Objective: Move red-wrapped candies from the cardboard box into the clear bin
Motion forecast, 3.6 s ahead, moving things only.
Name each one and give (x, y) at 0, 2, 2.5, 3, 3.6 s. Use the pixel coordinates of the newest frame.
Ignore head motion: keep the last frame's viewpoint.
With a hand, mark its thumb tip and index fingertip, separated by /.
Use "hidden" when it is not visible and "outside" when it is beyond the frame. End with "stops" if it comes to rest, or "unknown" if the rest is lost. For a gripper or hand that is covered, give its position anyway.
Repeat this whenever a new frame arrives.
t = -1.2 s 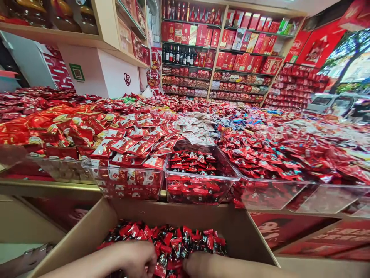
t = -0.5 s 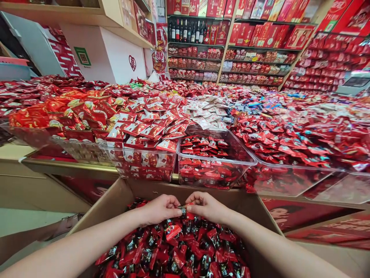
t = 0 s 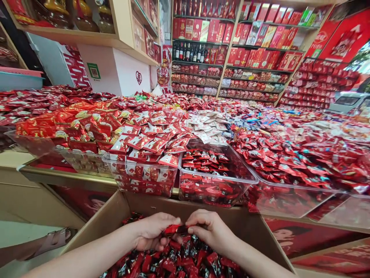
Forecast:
red and black wrapped candy: hidden hidden hidden (183, 217) (205, 207)
left hand: (182, 215)/(184, 226) (179, 246)/(184, 244) (182, 218)/(183, 219) (182, 211)/(184, 214) (176, 201)/(181, 215)
right hand: (191, 227)/(186, 226) (201, 177)/(197, 180) (195, 179)/(197, 183) (187, 223)/(189, 216) (206, 213)/(201, 204)

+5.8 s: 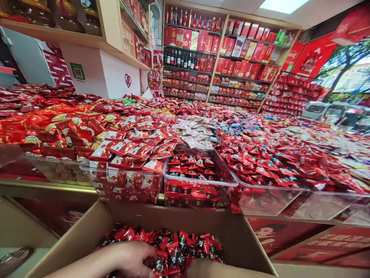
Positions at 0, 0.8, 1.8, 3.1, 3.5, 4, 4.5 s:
red and black wrapped candy: hidden hidden (171, 242) (170, 241) (167, 233) (173, 230) (202, 162)
left hand: outside/(156, 268) (174, 239)/(181, 234) (170, 232)/(169, 239) (168, 231)/(168, 237) (167, 229)/(169, 231) (166, 218)/(174, 229) (163, 221)/(171, 227)
right hand: outside (181, 230)/(185, 228) (202, 186)/(201, 185) (203, 188)/(209, 188) (179, 228)/(178, 220) (179, 237)/(179, 226) (207, 172)/(208, 166)

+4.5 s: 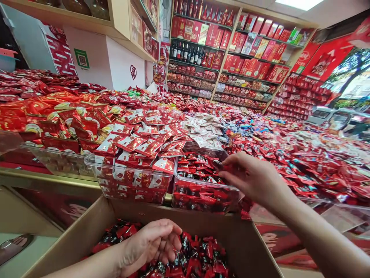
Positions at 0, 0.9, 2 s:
left hand: (172, 226)/(181, 233) (171, 253)/(179, 247) (171, 262)/(180, 255)
right hand: (225, 176)/(226, 170) (213, 162)/(209, 160) (207, 180)/(206, 183)

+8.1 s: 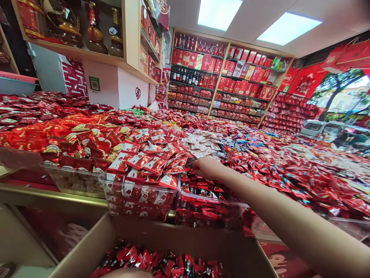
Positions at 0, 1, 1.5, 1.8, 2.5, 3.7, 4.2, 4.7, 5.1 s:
red and black wrapped candy: hidden hidden (202, 268) (193, 262) (217, 206) hidden hidden hidden hidden

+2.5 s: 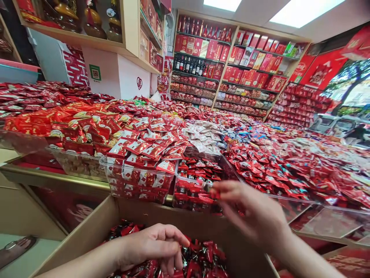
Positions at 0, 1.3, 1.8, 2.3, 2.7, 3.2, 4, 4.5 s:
red and black wrapped candy: hidden hidden hidden (174, 255) (175, 250) (179, 232) (180, 234) (170, 248)

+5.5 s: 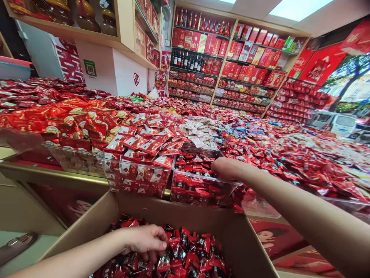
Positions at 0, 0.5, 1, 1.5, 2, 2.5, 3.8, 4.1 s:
left hand: (168, 247)/(167, 249) outside/(153, 261) unknown
right hand: (223, 178)/(221, 179) (215, 183)/(217, 186) (192, 273)/(189, 276) (182, 235)/(186, 236) (182, 227)/(182, 228) (186, 236)/(180, 229) (182, 180)/(184, 182) (181, 177)/(182, 179)

